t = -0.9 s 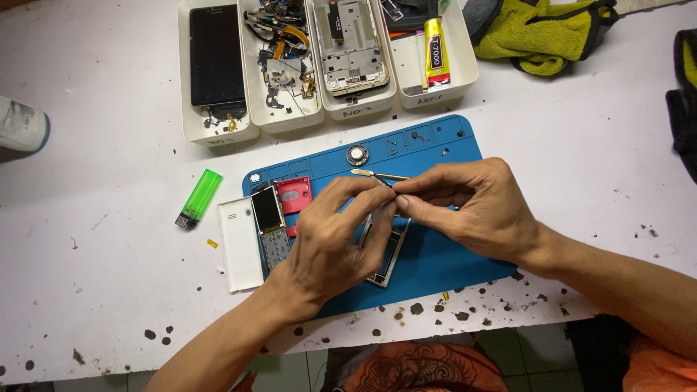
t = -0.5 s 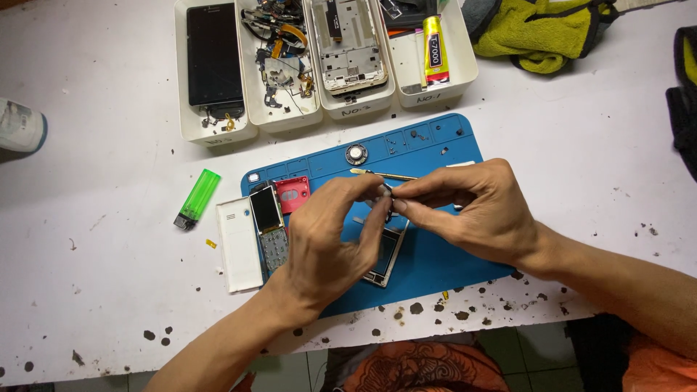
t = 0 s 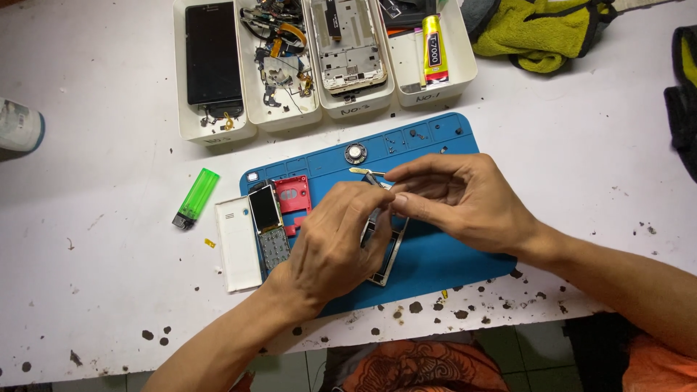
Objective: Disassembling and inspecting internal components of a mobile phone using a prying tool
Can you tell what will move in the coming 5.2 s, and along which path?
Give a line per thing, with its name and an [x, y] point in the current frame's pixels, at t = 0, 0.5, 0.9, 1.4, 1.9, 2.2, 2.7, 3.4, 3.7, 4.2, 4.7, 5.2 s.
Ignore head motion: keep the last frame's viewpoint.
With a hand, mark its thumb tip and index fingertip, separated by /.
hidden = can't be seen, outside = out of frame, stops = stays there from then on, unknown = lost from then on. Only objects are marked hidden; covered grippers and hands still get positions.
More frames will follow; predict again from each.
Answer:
left hand: [394, 203]/[400, 191] [389, 198]/[392, 189] [387, 200]/[386, 194] [389, 206]/[392, 203] [390, 208]/[395, 207] [387, 205]/[390, 207] [385, 203]/[390, 209] [384, 199]/[397, 189] [376, 201]/[395, 207] [383, 200]/[395, 202] [389, 203]/[383, 192] [380, 199]/[384, 197]
right hand: [397, 204]/[385, 180] [398, 194]/[388, 174] [397, 197]/[391, 184] [396, 201]/[392, 196] [397, 193]/[386, 162] [397, 190]/[382, 163] [398, 191]/[383, 164] [397, 184]/[385, 159] [399, 181]/[386, 160] [399, 187]/[386, 167] [398, 192]/[389, 163] [394, 196]/[386, 168]

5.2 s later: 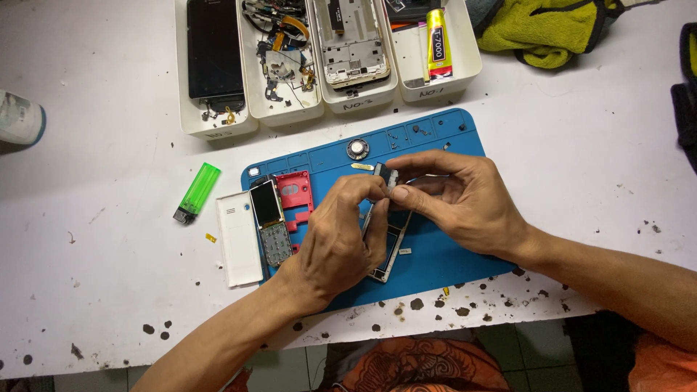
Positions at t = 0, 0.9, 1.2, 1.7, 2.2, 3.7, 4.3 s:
translucent rubber keypad: [388, 179] [384, 180] [385, 182] [385, 175] [372, 165] [339, 151] [357, 164]
black plastic keypad grid: [391, 191] [389, 195] [391, 196] [387, 193] [384, 181] [390, 199] [385, 214]
left hand: [382, 195]/[386, 192] [382, 194]/[382, 202] [382, 197]/[386, 202] [364, 182]/[359, 174] [353, 173]/[344, 161] [342, 161]/[337, 121] [354, 160]/[358, 149]
right hand: [396, 192]/[388, 163] [392, 209]/[380, 164] [392, 212]/[380, 168] [399, 200]/[385, 156] [402, 198]/[385, 152] [412, 186]/[397, 165] [405, 199]/[397, 190]

